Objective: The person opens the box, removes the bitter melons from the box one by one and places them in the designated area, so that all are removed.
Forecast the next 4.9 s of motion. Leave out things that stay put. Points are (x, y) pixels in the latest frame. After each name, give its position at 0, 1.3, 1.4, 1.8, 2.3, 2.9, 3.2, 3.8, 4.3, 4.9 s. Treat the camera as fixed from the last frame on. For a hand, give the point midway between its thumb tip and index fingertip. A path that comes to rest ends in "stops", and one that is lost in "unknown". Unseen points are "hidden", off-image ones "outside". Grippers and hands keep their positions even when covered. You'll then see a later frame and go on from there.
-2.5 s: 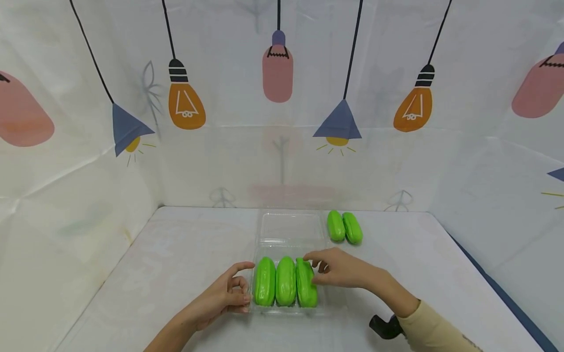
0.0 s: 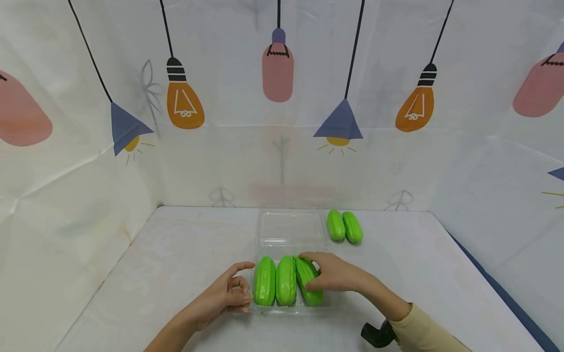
green bitter melon: (309, 283) (311, 273) (312, 270) (314, 265) (320, 257) (327, 247) (332, 243) (339, 238) (347, 235) (354, 229)
right hand: (302, 276) (308, 268) (309, 266) (314, 260) (320, 252) (329, 240) (334, 238) (342, 232) (350, 229) (360, 224)

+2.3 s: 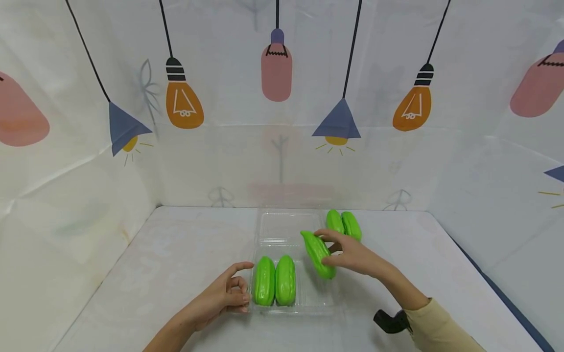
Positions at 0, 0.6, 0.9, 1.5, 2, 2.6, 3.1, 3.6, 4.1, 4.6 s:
green bitter melon: (319, 255) (327, 245) (331, 241) (339, 236) (346, 233) (353, 228) (362, 225) (368, 224) stops
right hand: (320, 250) (329, 239) (333, 237) (341, 231) (349, 227) (359, 223) (368, 219) (374, 219) stops

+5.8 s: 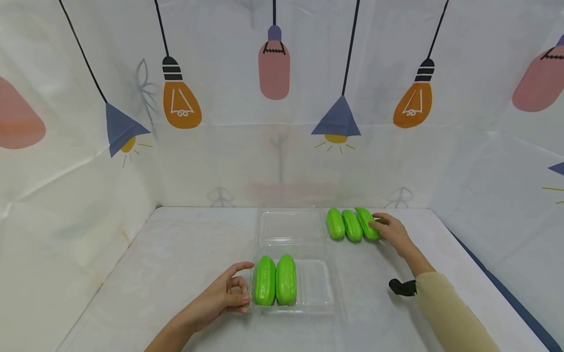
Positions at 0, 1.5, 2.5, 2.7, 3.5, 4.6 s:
right hand: (374, 219) (386, 213) (357, 214) (348, 219) (317, 248) (298, 269)

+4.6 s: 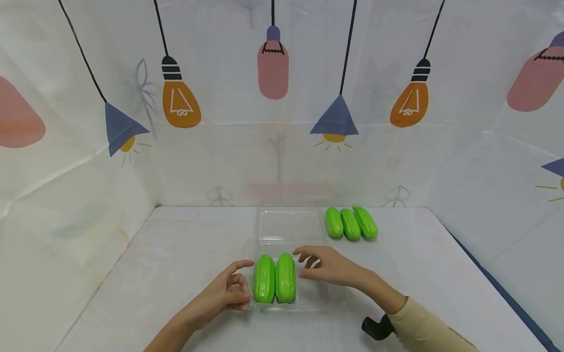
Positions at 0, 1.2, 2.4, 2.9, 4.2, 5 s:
green bitter melon: (285, 279) (285, 280) (285, 279) (286, 278) (294, 269) (307, 252)
right hand: (297, 267) (285, 275) (281, 271) (283, 270) (293, 262) (308, 246)

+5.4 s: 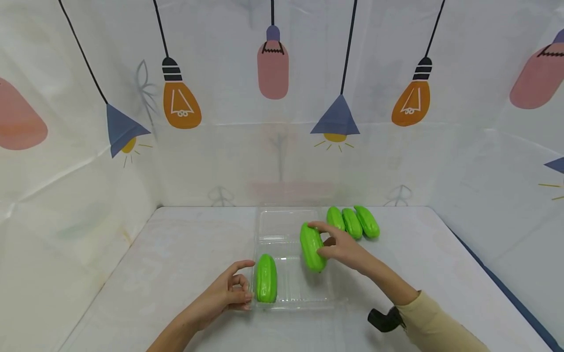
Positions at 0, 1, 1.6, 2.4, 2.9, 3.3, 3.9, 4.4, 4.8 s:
green bitter melon: (313, 247) (328, 233) (337, 231) (358, 222) (368, 221) (377, 220) (386, 220) (390, 225) (389, 229)
right hand: (314, 241) (330, 227) (341, 222) (364, 213) (373, 212) (383, 212) (392, 211) (394, 216) (393, 219)

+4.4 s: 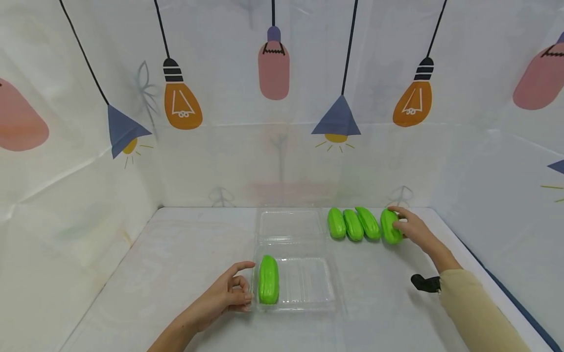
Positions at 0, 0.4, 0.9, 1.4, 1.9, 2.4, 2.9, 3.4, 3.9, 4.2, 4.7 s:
right hand: (396, 217) (394, 220) (395, 220) (394, 219) (394, 219) (397, 220) (399, 216) (393, 215) (376, 219) (362, 221) (348, 229)

